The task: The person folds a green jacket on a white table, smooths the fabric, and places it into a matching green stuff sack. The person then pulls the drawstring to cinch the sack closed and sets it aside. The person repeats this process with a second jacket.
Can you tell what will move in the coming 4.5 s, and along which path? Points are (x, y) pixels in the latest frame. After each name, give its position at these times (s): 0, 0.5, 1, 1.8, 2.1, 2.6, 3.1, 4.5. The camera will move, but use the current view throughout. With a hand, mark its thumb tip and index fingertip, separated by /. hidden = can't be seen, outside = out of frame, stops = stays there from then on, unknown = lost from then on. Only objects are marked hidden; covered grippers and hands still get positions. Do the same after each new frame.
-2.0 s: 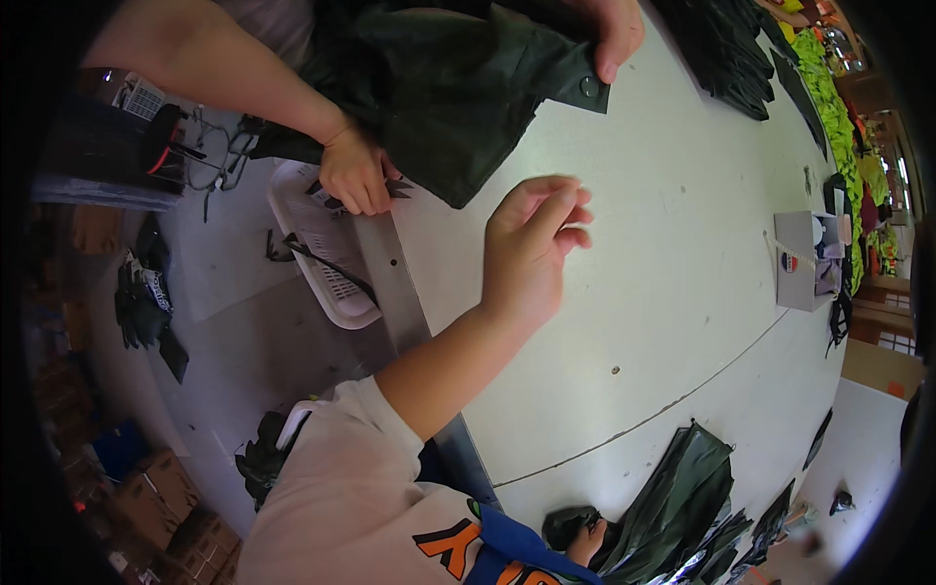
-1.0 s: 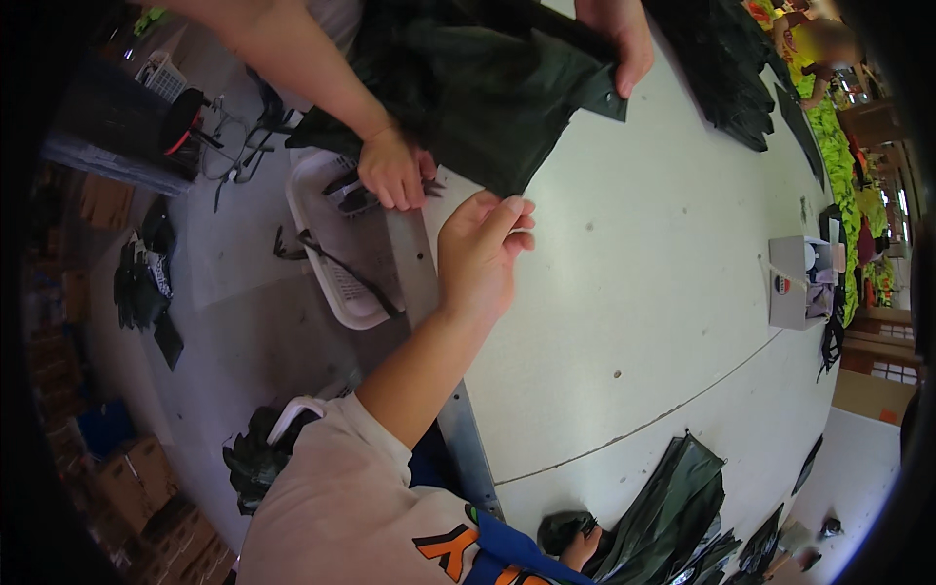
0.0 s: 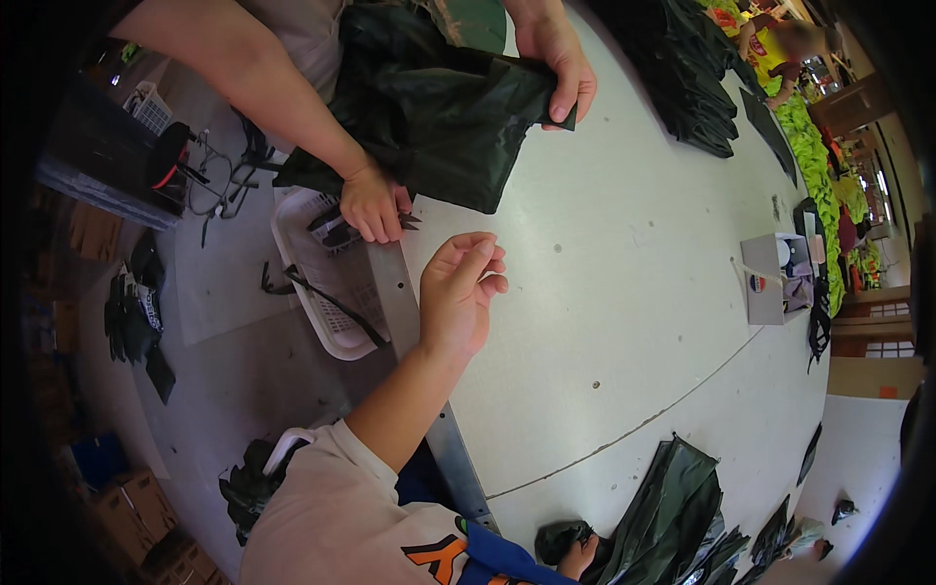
dark green jacket: (661, 515) (657, 526) (635, 531) (632, 578) (626, 584) (622, 577) (640, 539) (657, 549)
right hand: (573, 540)/(583, 533) (572, 541)/(579, 542) (617, 577)/(618, 575) outside outside outside (705, 569)/(697, 574) outside

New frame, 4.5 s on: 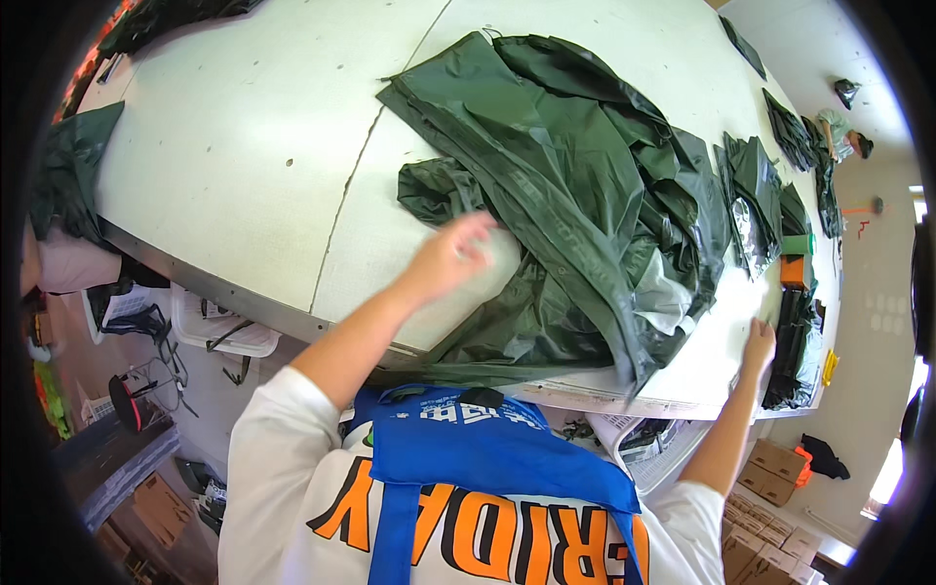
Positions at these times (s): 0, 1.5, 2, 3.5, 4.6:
dark green jacket: (563, 205) (630, 193) (531, 253) (503, 225) (535, 261)
black thread snips: hidden hidden (674, 354) (463, 183) (540, 195)
left hand: (486, 268)/(488, 232) (524, 65)/(545, 49) (425, 235)/(409, 181) (376, 188)/(356, 178) (444, 165)/(442, 163)
right hand: (749, 317)/(754, 319) (780, 385)/(780, 383) (682, 354)/(672, 344) (454, 210)/(457, 199) (515, 226)/(517, 215)

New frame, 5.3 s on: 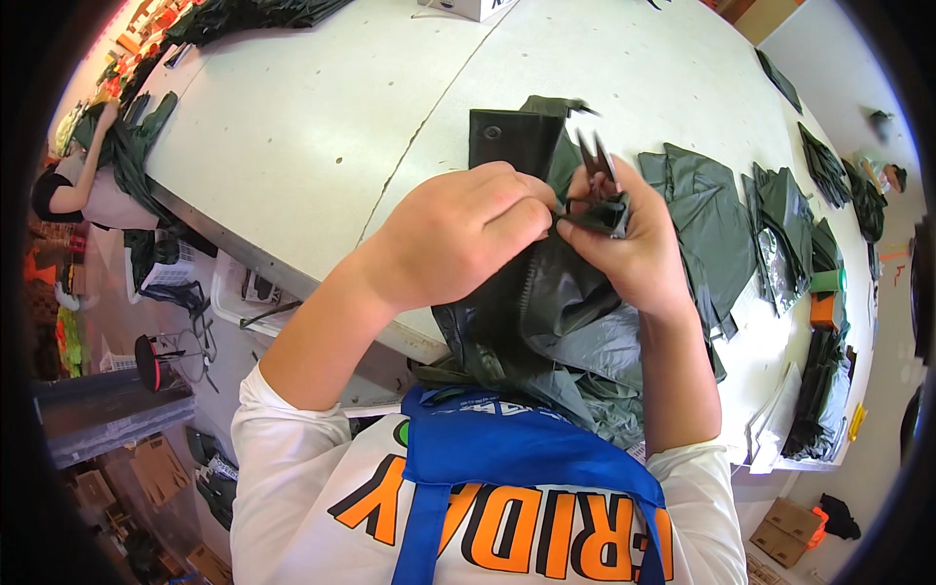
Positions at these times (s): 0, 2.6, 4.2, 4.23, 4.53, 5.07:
dark green jacket: (556, 307) (616, 308) (554, 300) (552, 299) (559, 299) (531, 283)
black thread snips: (600, 190) (735, 424) (656, 361) (659, 361) (710, 352) (503, 321)
right hand: (565, 228)/(581, 202) (723, 423)/(715, 424) (643, 371)/(657, 373) (646, 370)/(659, 373) (700, 357)/(708, 362) (500, 329)/(505, 321)

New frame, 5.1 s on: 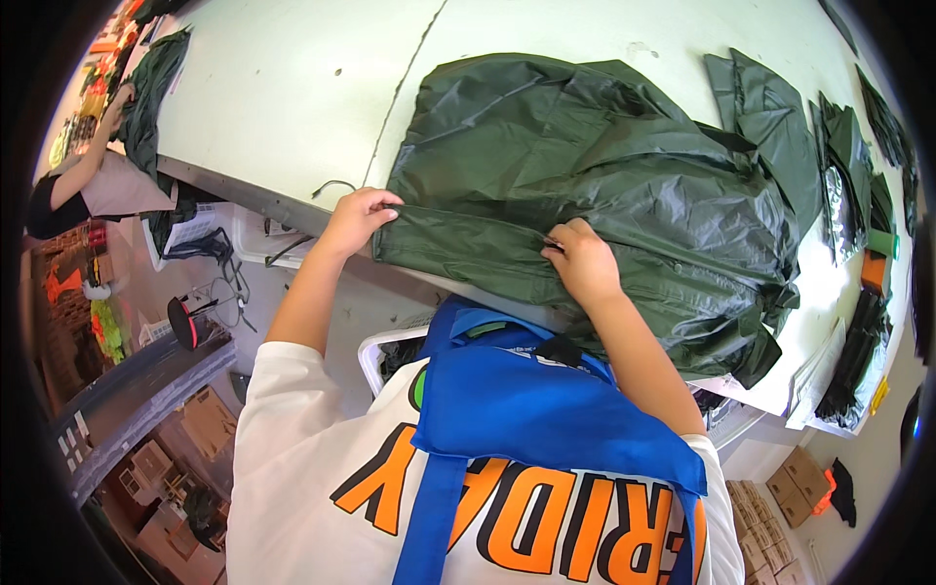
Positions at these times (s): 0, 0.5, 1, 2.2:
dark green jacket: (585, 197) (574, 191) (581, 195) (653, 242)
left hand: (395, 215)/(396, 206) (398, 216)/(397, 207) (395, 216)/(394, 209) (434, 296)/(493, 225)
right hand: (549, 252)/(554, 243) (555, 247)/(560, 237) (554, 241)/(562, 237) (862, 333)/(865, 329)

